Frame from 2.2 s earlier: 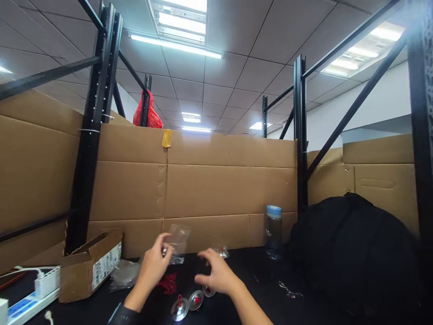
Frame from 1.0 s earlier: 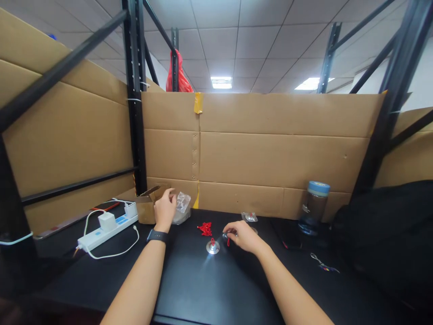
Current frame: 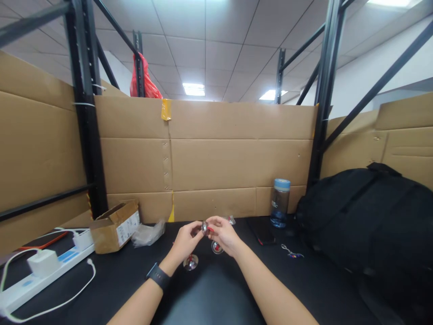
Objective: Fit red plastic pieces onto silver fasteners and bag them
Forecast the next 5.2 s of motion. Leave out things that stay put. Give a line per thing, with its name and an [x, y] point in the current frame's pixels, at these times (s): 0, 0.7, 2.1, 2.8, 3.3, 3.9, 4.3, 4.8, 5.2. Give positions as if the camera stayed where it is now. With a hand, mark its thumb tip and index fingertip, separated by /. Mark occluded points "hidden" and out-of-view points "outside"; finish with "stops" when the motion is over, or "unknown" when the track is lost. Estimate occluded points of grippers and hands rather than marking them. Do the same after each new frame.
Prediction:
silver disc fastener: [205, 227] [207, 229] [232, 235] [232, 235] [232, 235] [232, 235] hidden hidden hidden
silver disc fastener: [191, 262] [191, 262] [196, 251] [202, 231] [205, 258] [207, 245] [211, 231] [209, 233] [205, 229]
left hand: [206, 231]/[208, 229] [197, 233]/[197, 237] [196, 249]/[201, 245] [205, 232]/[207, 230] [199, 242]/[202, 242] [194, 240]/[199, 241] [209, 234]/[210, 232] [208, 234]/[207, 237] [201, 228]/[198, 229]
right hand: [206, 226]/[208, 224] [204, 233]/[207, 226] [201, 259]/[199, 243] [204, 229]/[206, 221] [203, 246]/[203, 238] [206, 258]/[201, 239] [208, 241]/[203, 223] [208, 243]/[204, 230] [201, 240]/[205, 223]

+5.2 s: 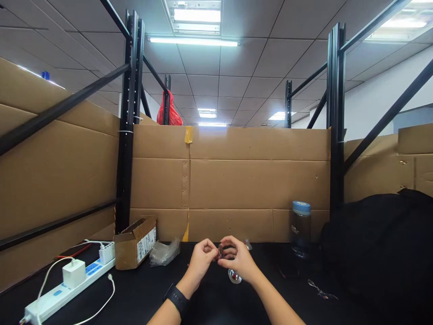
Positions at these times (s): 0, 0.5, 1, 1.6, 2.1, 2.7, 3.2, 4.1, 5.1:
clear plastic bag: [248, 245] [248, 245] [248, 245] [248, 245] [248, 245] [248, 245] [248, 245] [248, 245] [234, 252]
silver disc fastener: [223, 252] [235, 249] [246, 259] hidden hidden hidden hidden hidden hidden
silver disc fastener: [235, 274] [235, 274] [235, 274] [235, 278] [229, 280] [224, 261] [225, 253] [246, 261] hidden
left hand: [218, 251]/[215, 252] [204, 257]/[209, 256] [194, 266]/[200, 267] [203, 259]/[209, 260] [218, 273]/[222, 271] [223, 267]/[227, 267] [220, 253]/[222, 256] [195, 258]/[191, 263] [201, 254]/[202, 255]
right hand: [218, 264]/[222, 245] [232, 261]/[230, 248] [247, 273]/[243, 259] [236, 281]/[228, 279] [232, 280]/[228, 276] [222, 259]/[224, 253] [220, 265]/[220, 248] [245, 271]/[244, 258] [233, 259]/[229, 254]

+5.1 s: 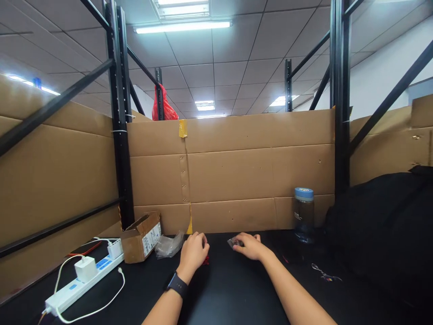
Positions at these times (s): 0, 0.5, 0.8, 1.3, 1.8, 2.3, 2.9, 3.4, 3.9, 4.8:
clear plastic bag: [234, 242] [232, 252] [235, 252] [236, 252] [229, 248] [233, 254] [229, 239] [232, 255] [236, 266] [226, 239]
silver disc fastener: hidden hidden hidden hidden hidden hidden [221, 241] hidden hidden [233, 273]
left hand: [204, 245]/[205, 246] [223, 258]/[226, 248] [231, 253]/[228, 250] [232, 251]/[227, 251] [227, 247]/[222, 243] [231, 248]/[230, 251] [223, 244]/[220, 236] [226, 248]/[228, 255] [228, 249]/[229, 248] [222, 242]/[219, 228]
right hand: [236, 248]/[233, 244] [231, 246]/[227, 247] [230, 244]/[233, 245] [230, 242]/[233, 244] [230, 241]/[235, 243] [230, 250]/[233, 250] [242, 230]/[240, 236] [240, 265]/[228, 246] [231, 256]/[233, 254] [229, 239]/[232, 228]

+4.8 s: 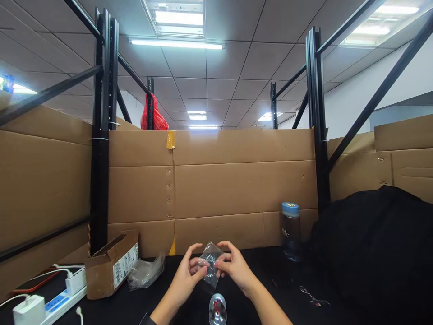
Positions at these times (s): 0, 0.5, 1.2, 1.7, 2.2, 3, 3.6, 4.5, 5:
clear plastic bag: [211, 264] [170, 245] [157, 266] [145, 271] stops
silver disc fastener: [217, 304] [217, 304] [216, 304] [215, 297] [210, 271] [233, 267] [235, 276] hidden hidden
silver disc fastener: [217, 317] [217, 317] [217, 317] [217, 317] [217, 317] [217, 317] [218, 311] [214, 284] [207, 268]
left hand: [207, 267]/[204, 249] [164, 249]/[169, 243] [148, 274]/[156, 264] [189, 270]/[197, 267] [205, 273]/[207, 270] [180, 277]/[184, 276] [217, 319]/[218, 312] [217, 285]/[219, 292] [198, 254]/[202, 264]
right hand: [214, 263]/[219, 249] [216, 285]/[213, 269] outside/[209, 312] [215, 307]/[208, 305] [206, 267]/[212, 267] [233, 277]/[231, 263] [230, 274]/[228, 263] [217, 284]/[213, 274] [214, 268]/[214, 264]

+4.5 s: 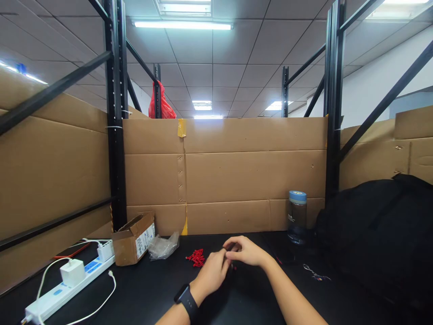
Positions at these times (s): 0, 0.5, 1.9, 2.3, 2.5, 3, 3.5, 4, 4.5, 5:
silver disc fastener: [229, 254] [223, 241] [246, 251] [246, 251] [246, 248] [244, 248] [244, 250] [241, 251] [246, 251] [246, 251]
left hand: [228, 259]/[230, 265] [210, 233]/[213, 242] [199, 247]/[202, 247] [199, 247]/[202, 246] [200, 248]/[203, 248] [205, 251]/[208, 251] [212, 261]/[212, 252] [213, 263]/[213, 251] [212, 264]/[212, 248] [196, 259]/[200, 257]
right hand: [228, 257]/[224, 250] [226, 244]/[225, 241] [250, 256]/[245, 250] [248, 256]/[245, 249] [246, 260]/[245, 249] [246, 261]/[239, 245] [246, 262]/[240, 248] [239, 261]/[236, 250] [246, 261]/[241, 247] [246, 259]/[245, 249]

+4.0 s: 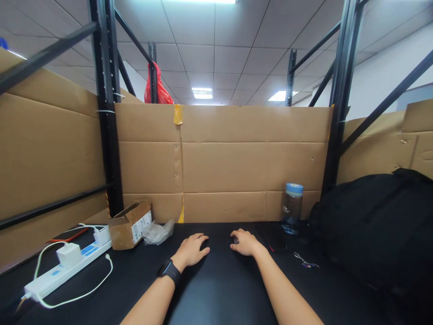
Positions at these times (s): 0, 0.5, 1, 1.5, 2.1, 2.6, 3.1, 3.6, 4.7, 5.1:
silver disc fastener: [235, 239] [239, 239] [239, 239] [236, 228] [221, 230] [219, 229] [214, 231] stops
left hand: [208, 249]/[208, 238] [206, 250]/[208, 235] [191, 245]/[195, 243] [193, 233]/[194, 235] [204, 231]/[206, 230] [210, 232]/[210, 229] [212, 234]/[213, 234] [210, 235]/[213, 235] [210, 234]/[212, 236] [210, 230]/[211, 234]
right hand: [232, 248]/[231, 237] [239, 248]/[236, 235] [240, 246]/[239, 237] [236, 234]/[236, 226] [220, 237]/[220, 228] [217, 237]/[217, 227] [212, 239]/[212, 230] [211, 240]/[210, 230] [210, 237]/[211, 228] [213, 230]/[208, 230]

